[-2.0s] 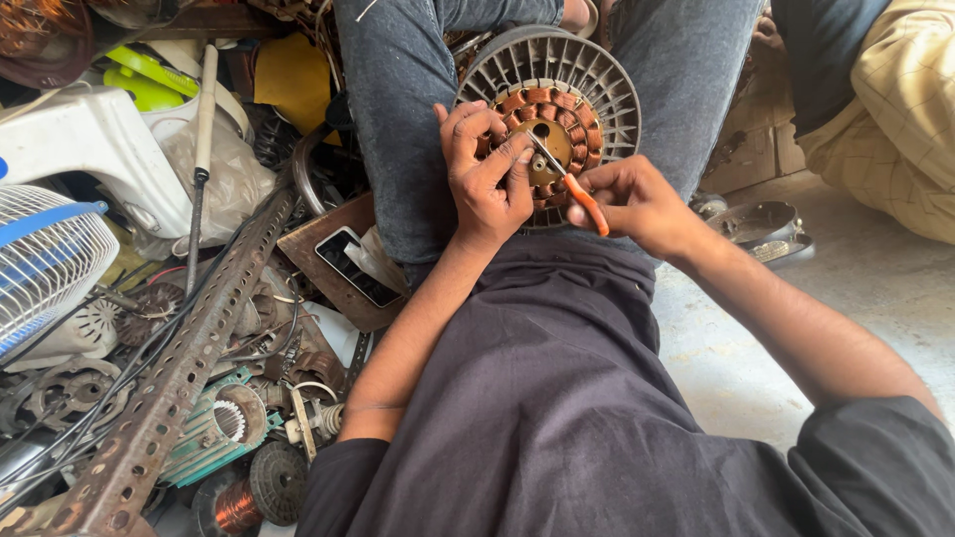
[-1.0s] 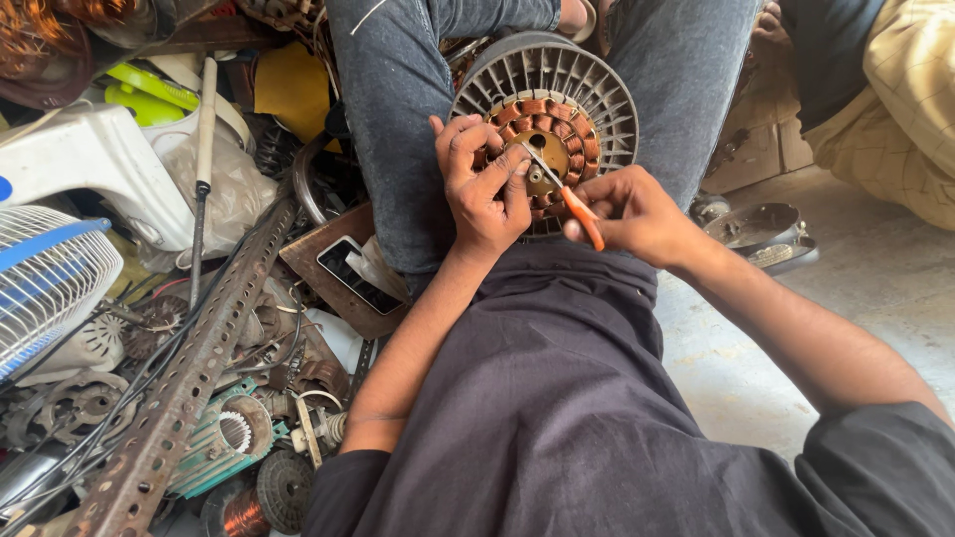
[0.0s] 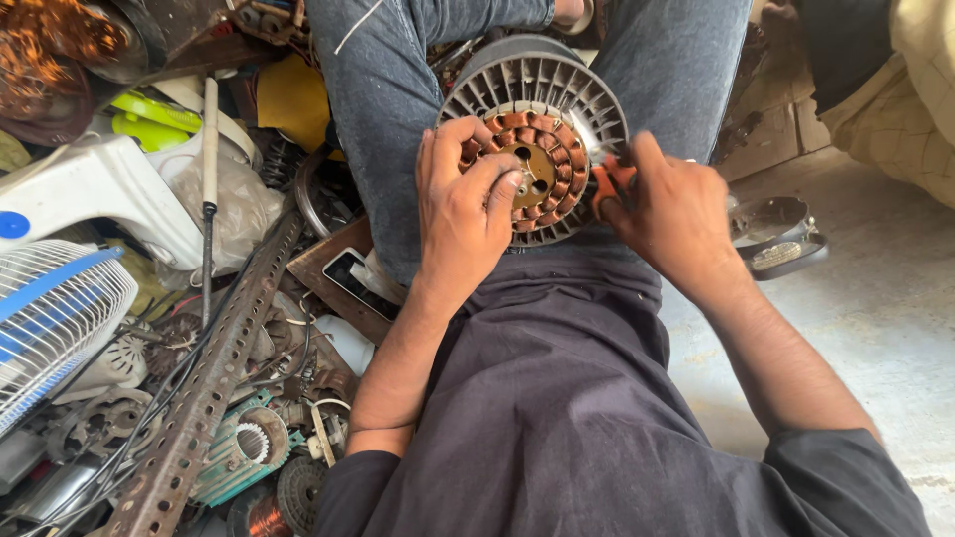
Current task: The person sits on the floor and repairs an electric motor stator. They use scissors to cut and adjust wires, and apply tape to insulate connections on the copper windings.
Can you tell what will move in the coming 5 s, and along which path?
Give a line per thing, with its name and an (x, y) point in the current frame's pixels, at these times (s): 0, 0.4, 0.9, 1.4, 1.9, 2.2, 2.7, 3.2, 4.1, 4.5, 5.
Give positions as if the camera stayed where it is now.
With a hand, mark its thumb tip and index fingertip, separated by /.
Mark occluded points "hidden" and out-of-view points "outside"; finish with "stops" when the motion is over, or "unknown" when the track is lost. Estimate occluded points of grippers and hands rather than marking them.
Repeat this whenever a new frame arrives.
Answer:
orange-handled scissors: (603, 167) (602, 169) (602, 165) (606, 171) (626, 221) (573, 216) (564, 217) (565, 215) (563, 209) (556, 209) (553, 211)
left hand: (517, 177)/(512, 169) (511, 182)/(508, 175) (517, 174)/(514, 167) (502, 168)/(498, 160) (516, 164)/(512, 157) (525, 154)/(520, 144) (517, 158)/(514, 152) (514, 160)/(511, 153) (512, 162)/(510, 158) (512, 171)/(521, 162) (508, 171)/(521, 163)
right hand: (603, 198)/(638, 167) (599, 204)/(628, 178) (596, 202)/(620, 151) (609, 205)/(628, 164) (638, 261)/(623, 220) (618, 247)/(577, 253) (585, 259)/(565, 252) (584, 256)/(567, 249) (583, 252)/(563, 243) (561, 254)/(558, 236) (556, 258)/(560, 246)

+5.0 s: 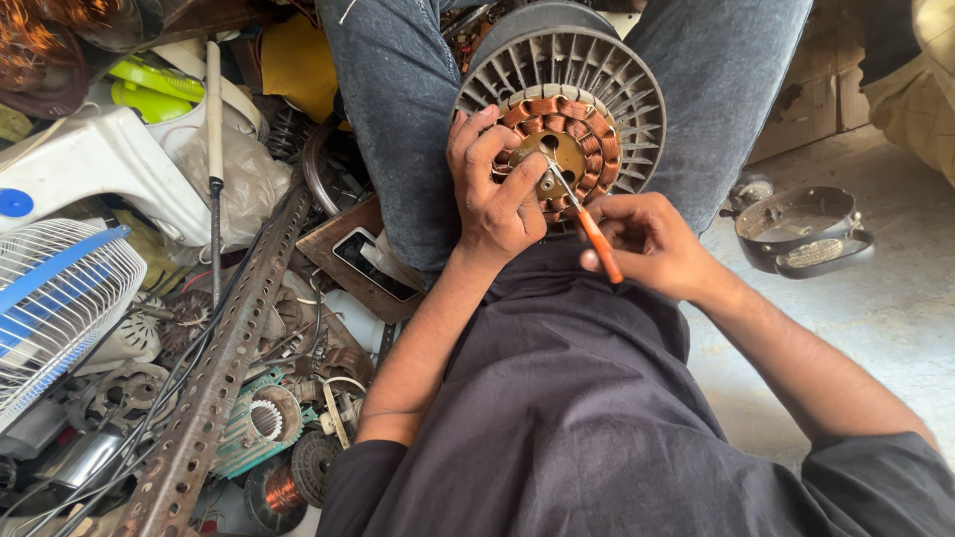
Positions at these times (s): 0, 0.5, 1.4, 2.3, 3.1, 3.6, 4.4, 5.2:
right hand: (583, 262)/(586, 249) (582, 261)/(585, 247) (616, 237)/(599, 249) (583, 264)/(591, 256) (573, 258)/(591, 251) (569, 260)/(591, 253) (577, 264)/(588, 250) (580, 260)/(588, 247)

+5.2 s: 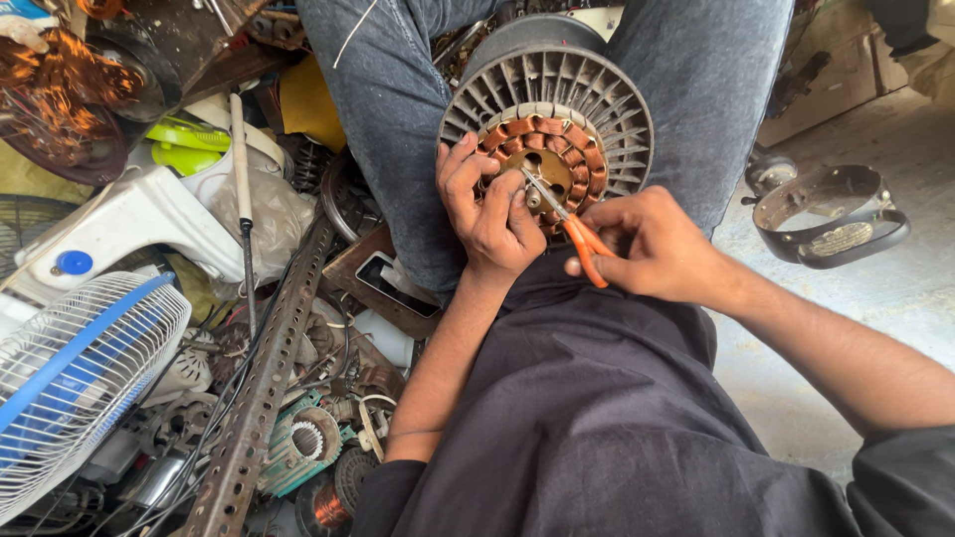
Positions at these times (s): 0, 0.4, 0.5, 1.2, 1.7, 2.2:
orange-handled scissors: (569, 221) (568, 224) (566, 221) (568, 218) (648, 159) (618, 157)
left hand: (520, 190)/(520, 174) (518, 190)/(520, 175) (520, 189)/(522, 174) (518, 187)/(527, 173) (376, 186)/(365, 177) (558, 243)/(545, 177)
right hand: (574, 270)/(583, 256) (570, 275)/(589, 259) (568, 272)/(580, 255) (576, 261)/(560, 249) (639, 197)/(682, 162) (628, 194)/(644, 177)

